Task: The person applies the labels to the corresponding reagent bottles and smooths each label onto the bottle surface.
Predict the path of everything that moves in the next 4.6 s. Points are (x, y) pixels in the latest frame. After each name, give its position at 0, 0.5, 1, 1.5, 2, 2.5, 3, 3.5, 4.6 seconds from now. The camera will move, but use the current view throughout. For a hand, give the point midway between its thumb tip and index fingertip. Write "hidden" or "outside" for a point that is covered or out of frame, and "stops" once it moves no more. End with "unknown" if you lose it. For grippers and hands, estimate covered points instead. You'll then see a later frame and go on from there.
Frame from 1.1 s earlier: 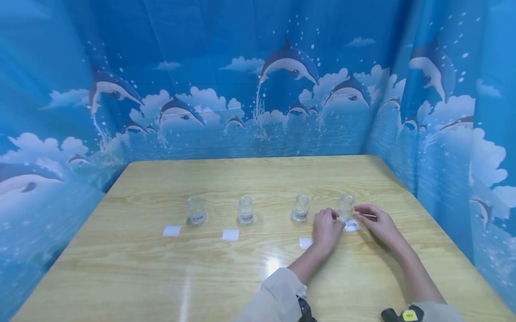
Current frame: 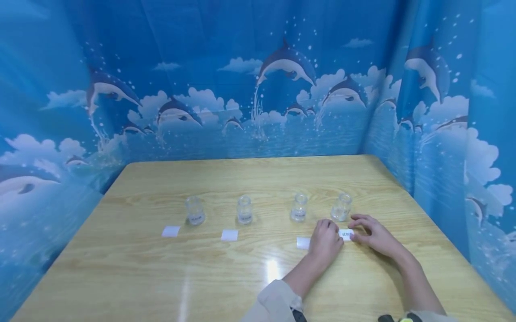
white label with printed text: (346, 234) (346, 234) (347, 234) (349, 230) (349, 224) stops
left hand: (340, 236) (341, 235) (342, 234) (343, 227) (343, 220) stops
right hand: (349, 232) (350, 234) (351, 232) (353, 225) (354, 219) (354, 218) (353, 218) (349, 220) (347, 225)

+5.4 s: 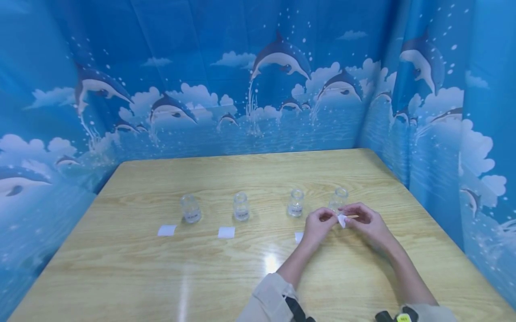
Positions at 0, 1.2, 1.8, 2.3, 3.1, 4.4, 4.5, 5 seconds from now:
white label with printed text: (343, 220) (346, 217) (348, 215) (358, 212) (356, 213) (347, 215) stops
white label backing paper: hidden (337, 217) (336, 216) (340, 219) (341, 230) stops
right hand: (344, 216) (349, 212) (354, 212) (365, 209) (363, 210) (354, 212) (354, 212) (350, 213)

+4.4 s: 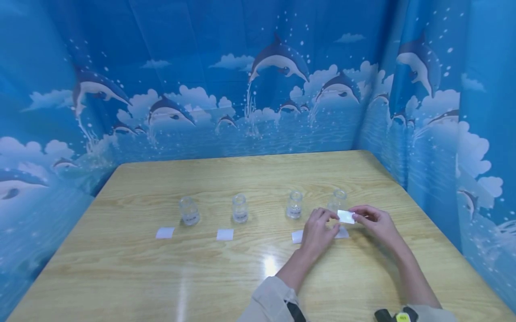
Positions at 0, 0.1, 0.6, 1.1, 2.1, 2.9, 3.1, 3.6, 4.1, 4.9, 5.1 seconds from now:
white label with printed text: (346, 216) (345, 216) (343, 219) (342, 217) (337, 209) (342, 210) (344, 213) (342, 213) stops
left hand: (338, 221) (337, 221) (341, 223) (339, 222) (331, 212) (334, 212) (336, 213) (335, 215) (334, 212) stops
right hand: (352, 213) (352, 213) (348, 215) (347, 215) (342, 220) (349, 214) (351, 215) (348, 215) (346, 213) stops

